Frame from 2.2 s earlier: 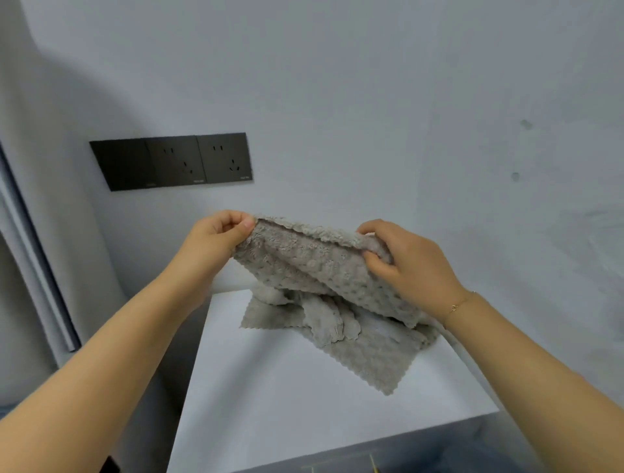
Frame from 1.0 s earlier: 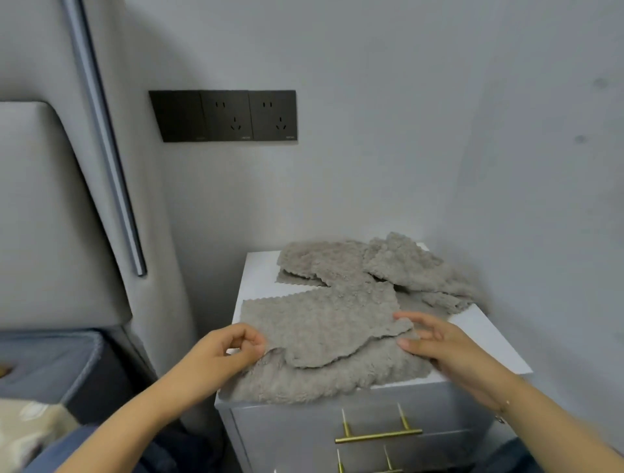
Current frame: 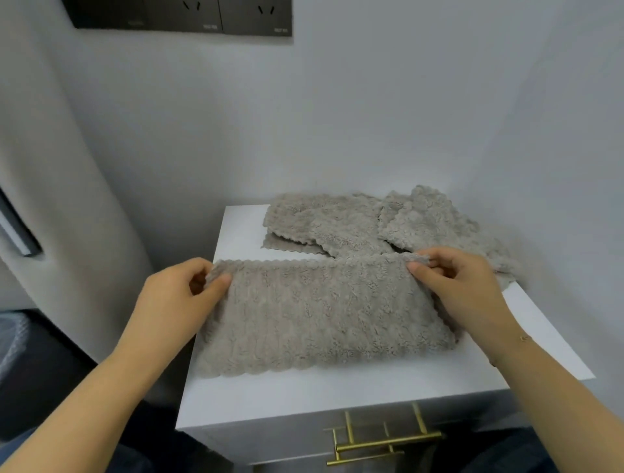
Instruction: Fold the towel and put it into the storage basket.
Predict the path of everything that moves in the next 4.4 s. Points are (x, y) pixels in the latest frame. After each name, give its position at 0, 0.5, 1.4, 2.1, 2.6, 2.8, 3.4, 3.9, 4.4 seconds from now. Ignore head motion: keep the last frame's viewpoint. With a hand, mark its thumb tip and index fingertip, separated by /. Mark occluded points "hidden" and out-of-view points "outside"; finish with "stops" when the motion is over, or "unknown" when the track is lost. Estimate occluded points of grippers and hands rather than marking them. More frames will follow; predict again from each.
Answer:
gray textured towel: (327, 312) (327, 315) (343, 290) (325, 306) (260, 308) (259, 315) (247, 305) (246, 308) (243, 324)
left hand: (228, 273)/(218, 290) (246, 275)/(244, 261) (227, 252)/(231, 252) (242, 355)/(237, 375) (213, 361)/(195, 380) (206, 360)/(184, 388) (203, 363)/(200, 352) (203, 351)/(195, 327) (202, 380)/(187, 334)
right hand: (409, 264)/(410, 258) (399, 266)/(409, 253) (481, 230)/(483, 230) (367, 153)/(380, 160) (217, 213)/(228, 209) (209, 226)/(220, 217) (315, 319)/(315, 318) (300, 364)/(295, 349) (313, 410)/(295, 364)

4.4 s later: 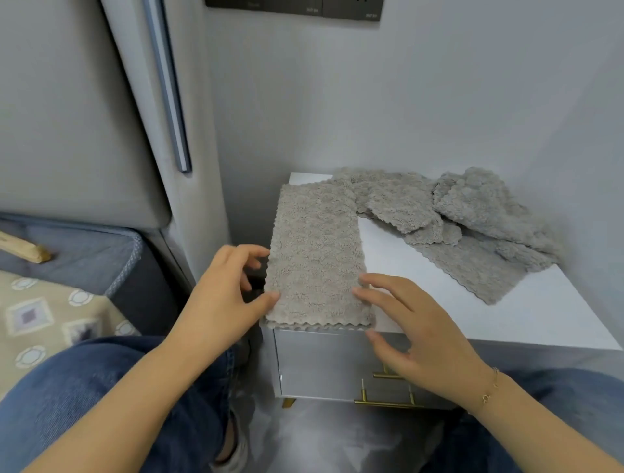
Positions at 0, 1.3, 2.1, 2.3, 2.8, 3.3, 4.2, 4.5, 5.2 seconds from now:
gray textured towel: (317, 254) (317, 250) (318, 248) (320, 261) (317, 262) (314, 257) (326, 269) (328, 275) (325, 265)
left hand: (281, 291)/(273, 255) (301, 281)/(276, 289) (299, 314)/(299, 271) (298, 332)/(300, 289) (296, 311)/(290, 299) (285, 282)/(266, 299) (313, 327)/(313, 274) (313, 325)/(317, 292) (304, 255)/(277, 284)
right hand: (367, 326)/(355, 291) (348, 287)/(356, 282) (347, 313)/(345, 275) (346, 333)/(346, 290) (360, 299)/(364, 301) (350, 275)/(372, 281) (364, 297)/(354, 277) (371, 299)/(360, 289) (352, 253)/(377, 272)

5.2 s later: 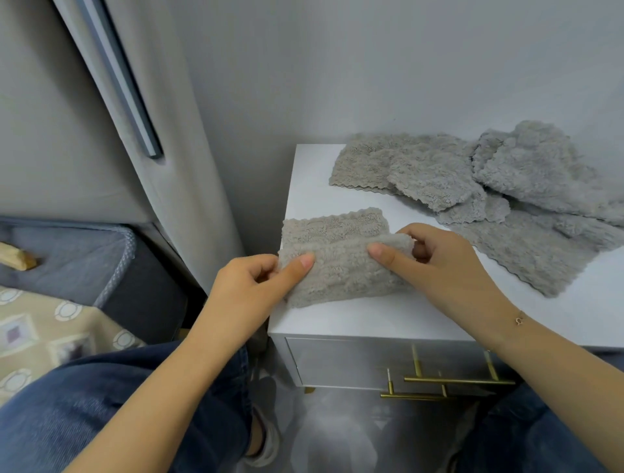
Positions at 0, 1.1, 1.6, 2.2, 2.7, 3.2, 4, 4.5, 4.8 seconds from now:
gray textured towel: (341, 260) (343, 267) (338, 259) (343, 255) (370, 249) (442, 229) hidden hidden outside
left hand: (314, 254)/(286, 282) (323, 305)/(314, 261) (310, 245)/(298, 260) (329, 255)/(317, 245) (382, 260)/(347, 259) (454, 256)/(426, 251) outside unknown
right hand: (374, 245)/(406, 264) (376, 296)/(364, 250) (366, 246)/(406, 255) (361, 224)/(394, 222) (390, 230)/(381, 243) (444, 208)/(433, 204) unknown

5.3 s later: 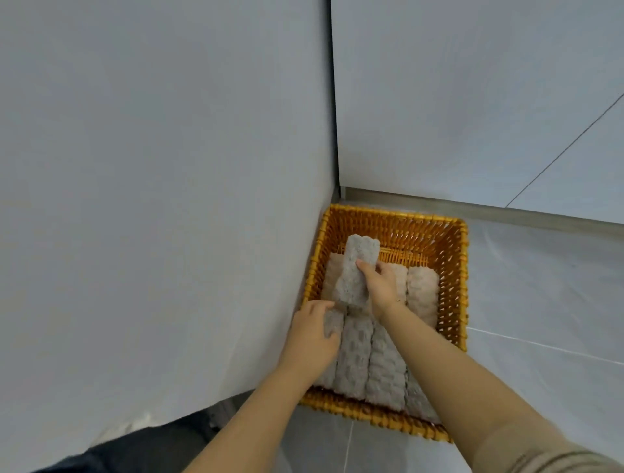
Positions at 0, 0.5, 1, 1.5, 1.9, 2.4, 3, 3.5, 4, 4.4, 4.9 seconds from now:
gray textured towel: (357, 271) (334, 277) (335, 278) (335, 283) (335, 283) hidden hidden hidden hidden hidden hidden
left hand: (340, 323)/(336, 298) (327, 332)/(313, 298) (325, 337)/(320, 307) (332, 334)/(332, 304) (330, 399)/(330, 350) outside unknown
right hand: (357, 260)/(359, 261) (327, 272)/(352, 254) (323, 292)/(346, 264) (362, 290)/(361, 269) (369, 338)/(355, 316) outside unknown

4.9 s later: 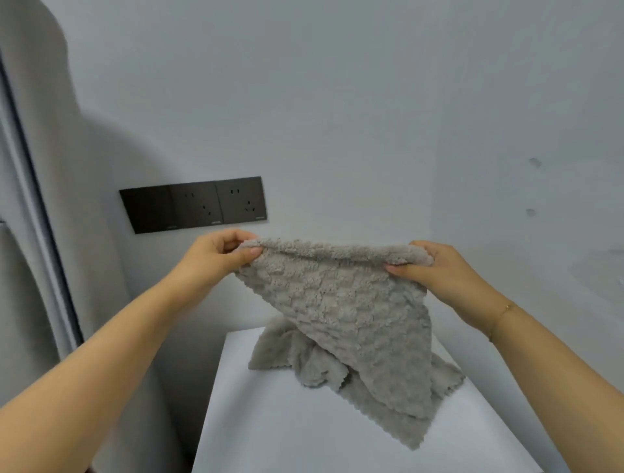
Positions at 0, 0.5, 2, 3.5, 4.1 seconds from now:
gray textured towel: (351, 312) (284, 296) (312, 429) (322, 420) (258, 427)
left hand: (261, 250)/(262, 246) (205, 275)/(208, 266) (244, 394)/(231, 404) (269, 464)/outside outside
right hand: (384, 267)/(388, 266) (361, 259)/(368, 265) (367, 369)/(376, 377) (341, 304)/(340, 304) (221, 342)/(225, 339)

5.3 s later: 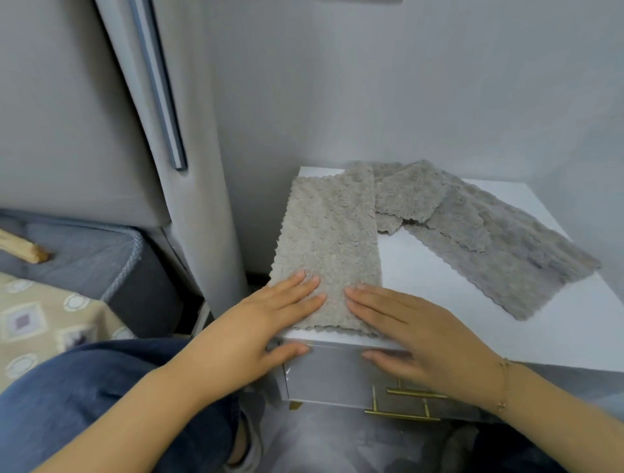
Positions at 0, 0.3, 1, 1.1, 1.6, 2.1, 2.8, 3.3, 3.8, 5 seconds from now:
gray textured towel: (330, 249) (332, 258) (341, 262) (341, 263) (337, 261) (340, 261) (342, 271) (339, 266) (336, 264) (338, 292)
left hand: (312, 346)/(327, 290) (308, 346)/(322, 303) (324, 313)/(304, 323) (318, 299)/(303, 306) (303, 297)/(280, 305) (301, 309)/(311, 288) (311, 326)/(306, 320) (305, 285)/(288, 313) (301, 285)/(302, 267) (319, 311)/(311, 313)
right hand: (361, 347)/(348, 300) (360, 345)/(349, 311) (388, 324)/(379, 319) (388, 316)/(384, 314) (375, 299)/(383, 276) (370, 336)/(365, 293) (382, 323)/(392, 323) (374, 282)/(409, 310) (374, 291)/(368, 271) (379, 282)/(395, 296)

